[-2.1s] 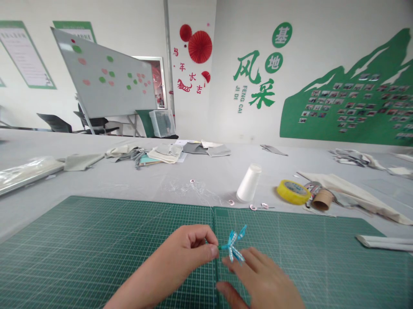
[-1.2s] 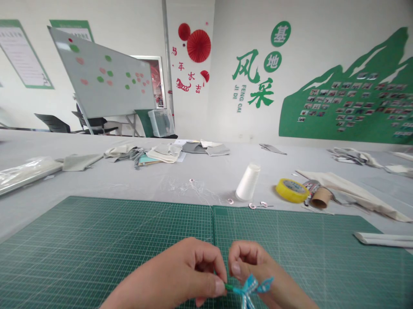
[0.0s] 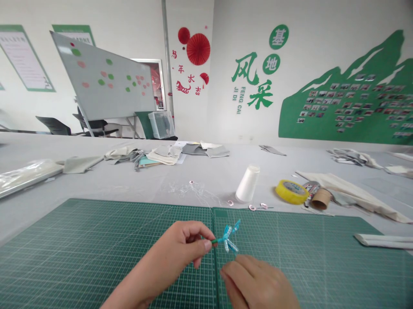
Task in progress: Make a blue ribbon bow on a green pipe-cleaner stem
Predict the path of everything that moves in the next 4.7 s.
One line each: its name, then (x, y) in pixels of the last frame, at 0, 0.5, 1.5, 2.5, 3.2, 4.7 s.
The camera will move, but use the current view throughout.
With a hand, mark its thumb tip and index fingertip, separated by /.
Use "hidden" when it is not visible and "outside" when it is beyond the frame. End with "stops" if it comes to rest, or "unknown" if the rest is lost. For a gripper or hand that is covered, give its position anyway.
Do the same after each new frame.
blue bow on green stem: (226, 239) (229, 241) (236, 274) (228, 245) (226, 250) (230, 251)
left hand: (214, 244)/(216, 249) (216, 245)/(218, 251) (216, 277)/(214, 282) (213, 250)/(219, 255) (213, 261)/(215, 261) (219, 266)/(217, 261)

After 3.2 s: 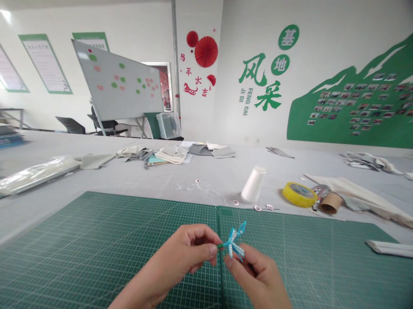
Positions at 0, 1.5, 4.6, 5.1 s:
blue bow on green stem: (231, 243) (235, 242) (226, 252) (226, 251)
left hand: (220, 251)/(221, 251) (225, 255)/(223, 250) (215, 259)/(215, 262) (217, 257)/(214, 261)
right hand: (226, 254)/(232, 274) (234, 254)/(228, 260) unknown

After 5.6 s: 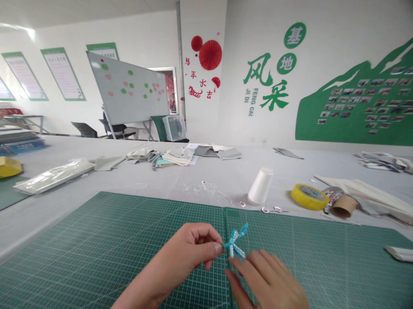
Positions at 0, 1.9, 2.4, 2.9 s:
blue bow on green stem: (232, 244) (249, 245) stops
left hand: (224, 249)/(221, 255) (243, 251)/(235, 260) (243, 252)/(238, 265) (242, 254)/(234, 261)

